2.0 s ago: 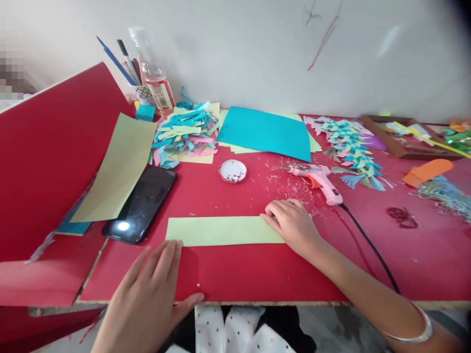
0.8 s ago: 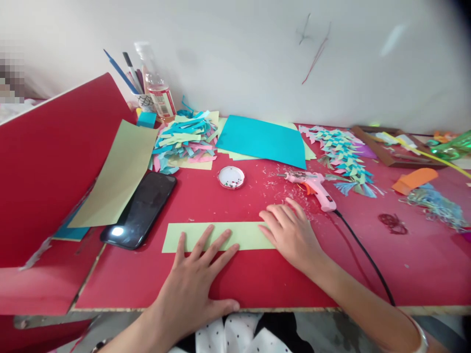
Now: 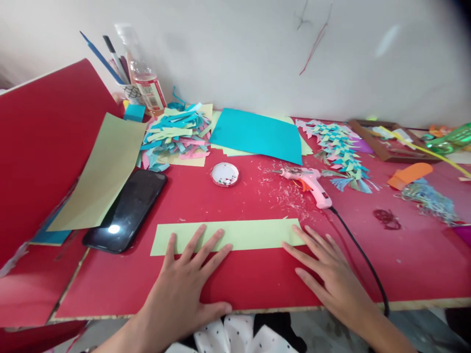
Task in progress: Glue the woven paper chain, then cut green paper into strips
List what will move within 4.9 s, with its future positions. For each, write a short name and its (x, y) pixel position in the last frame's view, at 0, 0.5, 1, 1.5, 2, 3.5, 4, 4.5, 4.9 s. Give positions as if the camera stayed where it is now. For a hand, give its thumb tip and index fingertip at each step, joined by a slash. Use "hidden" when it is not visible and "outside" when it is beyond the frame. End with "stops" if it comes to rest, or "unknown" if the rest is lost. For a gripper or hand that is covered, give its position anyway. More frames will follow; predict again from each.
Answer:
light green paper strip: (228, 235) (229, 234) (234, 230) (237, 234) (256, 218) hidden (212, 253) (267, 222) (242, 255)
left hand: (236, 305)/(233, 246) (225, 265)/(228, 232) (220, 230)/(223, 231) (218, 210)/(213, 222) (183, 201)/(189, 180) unknown
right hand: (298, 267)/(282, 243) (300, 246)/(292, 231) (275, 221)/(271, 230) (277, 217)/(281, 230) (295, 215)/(293, 224) (297, 210)/(287, 195) (222, 237)/(232, 242) (303, 215)/(308, 231) (266, 248)/(268, 253)

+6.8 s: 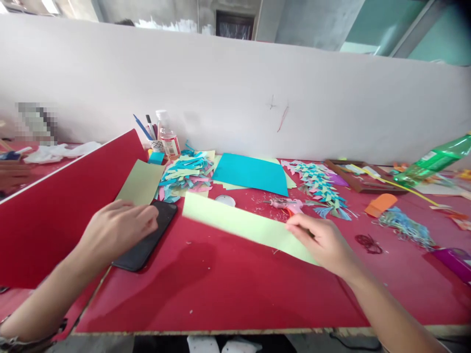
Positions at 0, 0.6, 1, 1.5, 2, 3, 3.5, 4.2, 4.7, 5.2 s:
light green paper strip: (254, 227) (238, 232) (240, 235) (248, 243) (245, 227) (235, 243) stops
left hand: (156, 215)/(149, 226) (212, 203)/(214, 214) (228, 215)/(218, 229) (225, 219)/(215, 230) (211, 236)/(231, 206) (202, 242)/(200, 247) (230, 271)/(240, 248) (230, 287)/(241, 251) (189, 280)/(202, 250) (206, 254)/(213, 234)
right hand: (287, 227)/(290, 237) (251, 231)/(250, 240) (224, 248)/(241, 212) (254, 221)/(242, 218) (257, 233)/(241, 222) (264, 244)/(268, 246) (264, 240)/(261, 236) (255, 278)/(255, 243) (288, 286)/(289, 257) (257, 260)/(251, 237)

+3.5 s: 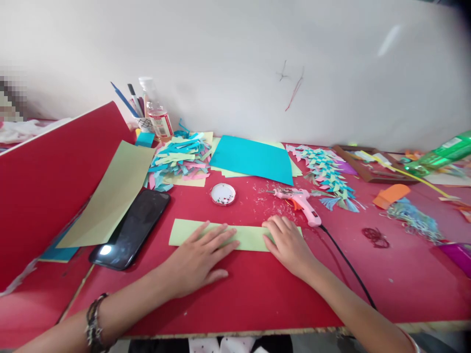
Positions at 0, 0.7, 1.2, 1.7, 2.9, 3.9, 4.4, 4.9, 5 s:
light green paper strip: (237, 236) (239, 238) (239, 238) (237, 238) (245, 238) (233, 264) (203, 250) (218, 252) (224, 253)
left hand: (228, 269)/(240, 244) (228, 288)/(240, 247) (183, 278)/(197, 245) (201, 250)/(210, 227) (229, 232)/(230, 225) (219, 250)/(211, 254) unknown
right hand: (265, 234)/(262, 229) (255, 274)/(255, 238) (289, 283)/(291, 252) (258, 257)/(252, 231) (250, 228)/(267, 244) (254, 250)/(259, 261) (303, 239)/(309, 250) (242, 244)/(242, 252) (237, 244)/(239, 250)

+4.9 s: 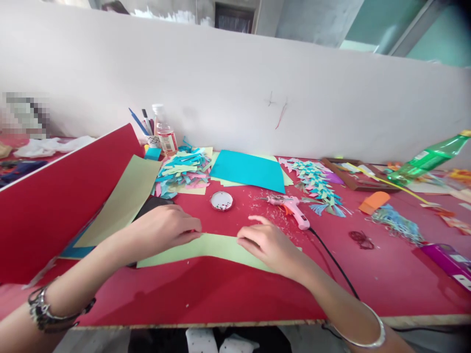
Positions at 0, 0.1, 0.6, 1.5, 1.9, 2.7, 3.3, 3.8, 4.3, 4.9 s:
light green paper strip: (217, 246) (222, 248) (228, 249) (228, 263) (211, 248) (251, 216) (224, 243) (243, 228) (241, 230) (254, 231)
left hand: (201, 232)/(194, 237) (205, 233)/(204, 234) (193, 226)/(185, 236) (231, 246)/(222, 256) (193, 232)/(189, 240) (168, 217)/(170, 222) (231, 208)/(231, 187) (250, 195)/(248, 184) (223, 167)/(225, 153) (233, 164)/(228, 178)
right hand: (238, 239)/(238, 247) (233, 239)/(235, 246) (249, 239)/(257, 252) (242, 246)/(245, 256) (286, 237)/(288, 247) (277, 220)/(280, 233) (243, 214)/(245, 213) (250, 158)/(251, 161) (239, 167)/(239, 174) (243, 164)/(242, 172)

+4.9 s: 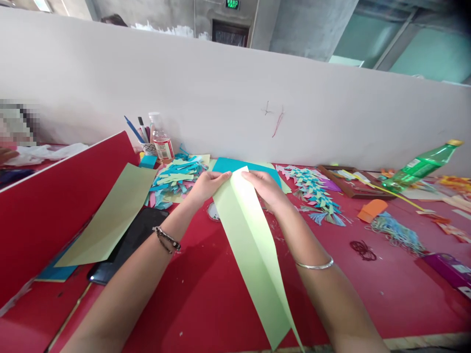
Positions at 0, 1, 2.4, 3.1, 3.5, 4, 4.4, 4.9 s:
light green paper strip: (254, 245) (237, 227) (233, 211) (234, 213) (228, 203) (233, 203) (236, 206) (237, 189)
left hand: (232, 174)/(226, 188) (227, 169)/(222, 182) (225, 173)/(211, 184) (234, 186)/(234, 187) (229, 178)/(222, 188) (228, 172)/(218, 185) (224, 166)/(214, 183) (224, 164)/(220, 179)
right hand: (241, 174)/(240, 182) (237, 172)/(240, 185) (244, 172)/(242, 177) (251, 164)/(252, 180) (242, 181)/(243, 185) (242, 176)/(242, 185) (247, 168)/(250, 184) (252, 166)/(251, 182)

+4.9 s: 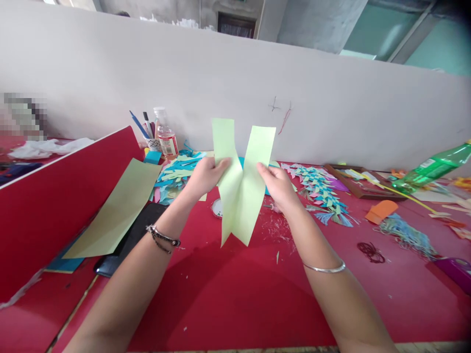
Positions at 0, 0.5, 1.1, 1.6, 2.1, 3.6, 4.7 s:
light green paper strip: (241, 186) (238, 191) (239, 188) (242, 184) (237, 184) (277, 164) (258, 177)
left hand: (229, 160)/(224, 175) (235, 170)/(234, 175) (230, 165)/(219, 178) (238, 175)/(236, 173) (233, 164)/(229, 175) (209, 146)/(207, 153) unknown
right hand: (258, 162)/(257, 179) (249, 172)/(247, 179) (253, 166)/(253, 182) (256, 165)/(250, 172) (255, 165)/(255, 179) (299, 150)/(292, 167) (268, 160)/(261, 158)

